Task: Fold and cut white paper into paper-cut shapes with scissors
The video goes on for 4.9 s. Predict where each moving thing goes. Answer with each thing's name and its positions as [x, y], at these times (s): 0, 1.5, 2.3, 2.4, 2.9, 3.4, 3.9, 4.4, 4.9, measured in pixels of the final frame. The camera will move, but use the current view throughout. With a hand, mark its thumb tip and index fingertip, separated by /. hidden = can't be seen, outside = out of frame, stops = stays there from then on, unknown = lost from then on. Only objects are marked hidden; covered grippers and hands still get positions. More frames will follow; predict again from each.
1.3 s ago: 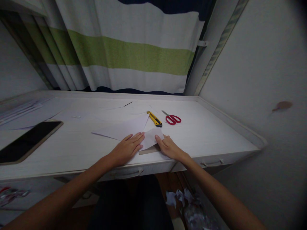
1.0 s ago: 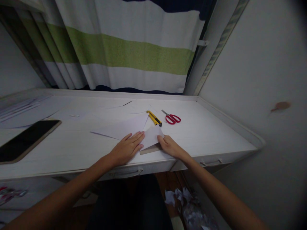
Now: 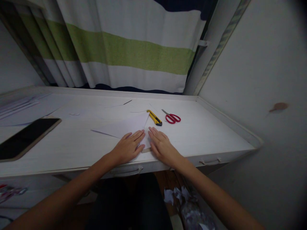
white paper piece: [147, 140] [147, 139] [151, 136] [151, 133] [150, 132] [135, 106] [127, 100] [128, 104] [125, 109]
red-handled scissors: [171, 117] [171, 117] [171, 117] [171, 117] [169, 117] [173, 108] [149, 107] [153, 108] [147, 113]
brown cardboard square: [147, 149] [147, 149] [155, 147] [153, 142] [151, 139] [138, 130] stops
left hand: [144, 147]/[146, 135] [132, 159]/[142, 150] [148, 147]/[145, 134] [142, 141]/[140, 142] [144, 140]/[142, 130] [125, 108]/[127, 113] [120, 97]/[119, 97] [121, 104]/[122, 100] [118, 108]/[122, 100]
right hand: [153, 144]/[148, 132] [155, 141]/[154, 131] [158, 133]/[157, 132] [163, 128]/[160, 126] [170, 118]/[173, 118] [170, 112]/[172, 112] [144, 110]/[148, 112] [148, 109]/[149, 111] [148, 116]/[144, 121]

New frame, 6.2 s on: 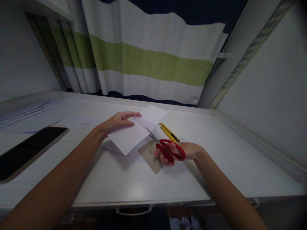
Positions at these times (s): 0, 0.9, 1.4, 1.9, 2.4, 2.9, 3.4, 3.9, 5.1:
white paper piece: [140, 128] [158, 115] [155, 125] [150, 129] [137, 126] [137, 117] [143, 118] [144, 120] [145, 121]
red-handled scissors: [163, 146] [188, 119] [182, 122] [179, 125] [171, 126] [159, 143] [163, 139] stops
left hand: [136, 125]/[141, 116] [157, 138]/[155, 120] [135, 114]/[129, 100] [140, 125]/[141, 119] [129, 117]/[130, 117] [124, 111]/[127, 108] [133, 114]/[133, 111] [135, 116]/[136, 112] [138, 119]/[138, 115]
right hand: [174, 145]/[158, 158] [180, 116]/[175, 120] [171, 125]/[172, 122] [169, 127]/[167, 125] [166, 126]/[165, 130] [161, 138]/[153, 152] [163, 136]/[154, 148] stops

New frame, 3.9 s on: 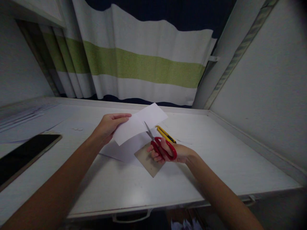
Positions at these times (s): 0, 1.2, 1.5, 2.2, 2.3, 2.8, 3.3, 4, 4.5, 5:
white paper piece: [140, 123] [141, 125] [140, 125] [139, 126] [139, 126] [139, 127] [138, 128] [138, 129] [133, 125] [135, 127]
right hand: [160, 137]/[150, 152] [158, 136]/[149, 154] [157, 139]/[148, 155] [154, 140]/[149, 156] [154, 140]/[148, 156] [151, 142]/[150, 156] [151, 142]/[151, 156] [151, 143]/[153, 156] [159, 149]/[154, 151] [149, 142]/[151, 149]

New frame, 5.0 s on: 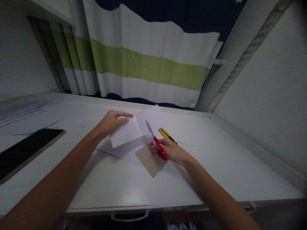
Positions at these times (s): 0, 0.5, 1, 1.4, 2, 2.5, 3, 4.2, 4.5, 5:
red-handled scissors: [157, 142] [155, 147] [157, 138] [151, 143] [149, 140] [147, 138] [148, 139] stops
right hand: [151, 142]/[153, 148] [154, 153]/[153, 154] [149, 143]/[153, 140] [145, 157]/[147, 150] [151, 130]/[142, 154] [150, 126]/[140, 150] [150, 129]/[142, 151] [147, 132]/[146, 150] stops

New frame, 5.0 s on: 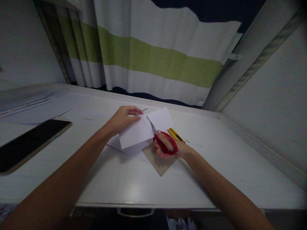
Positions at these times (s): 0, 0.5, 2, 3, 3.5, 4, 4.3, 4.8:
white paper piece: [148, 128] [148, 126] [152, 127] [160, 132] [160, 132] [162, 127] [170, 121] [161, 124]
red-handled scissors: [159, 137] [159, 137] [158, 139] [160, 136] [179, 137] [170, 148] stops
white paper square: hidden hidden hidden [135, 136] [122, 151] stops
left hand: [141, 118]/[143, 115] [142, 120]/[143, 116] [145, 117]/[146, 119] [142, 118]/[143, 120] [153, 129]/[150, 122] [153, 123]/[152, 124] [157, 118]/[156, 120] [151, 118]/[153, 115]
right hand: [157, 130]/[157, 148] [156, 132]/[157, 147] [155, 142]/[160, 150] [156, 133]/[155, 146] [177, 139]/[180, 142] [167, 147]/[170, 145] [175, 122]/[173, 122] [167, 120]/[161, 121]

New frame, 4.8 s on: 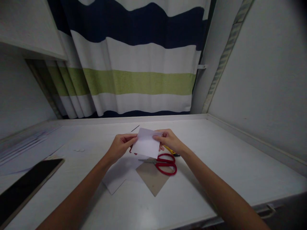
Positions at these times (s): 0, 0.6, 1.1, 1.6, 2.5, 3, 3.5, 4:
white paper piece: [146, 143] [149, 145] [149, 146] [148, 149] [151, 156] [153, 148] [153, 153] [153, 149]
left hand: [139, 138]/[141, 135] [140, 141]/[143, 132] [141, 145]/[144, 142] [137, 141]/[139, 139] [149, 152]/[151, 162] [154, 152]/[153, 154] [149, 147]/[150, 145] [147, 148]/[146, 145]
right hand: [154, 137]/[150, 139] [158, 139]/[153, 135] [156, 142]/[154, 145] [160, 142]/[152, 139] [159, 145]/[149, 143] [153, 141]/[154, 144] [150, 151]/[150, 153] [151, 149]/[151, 147]

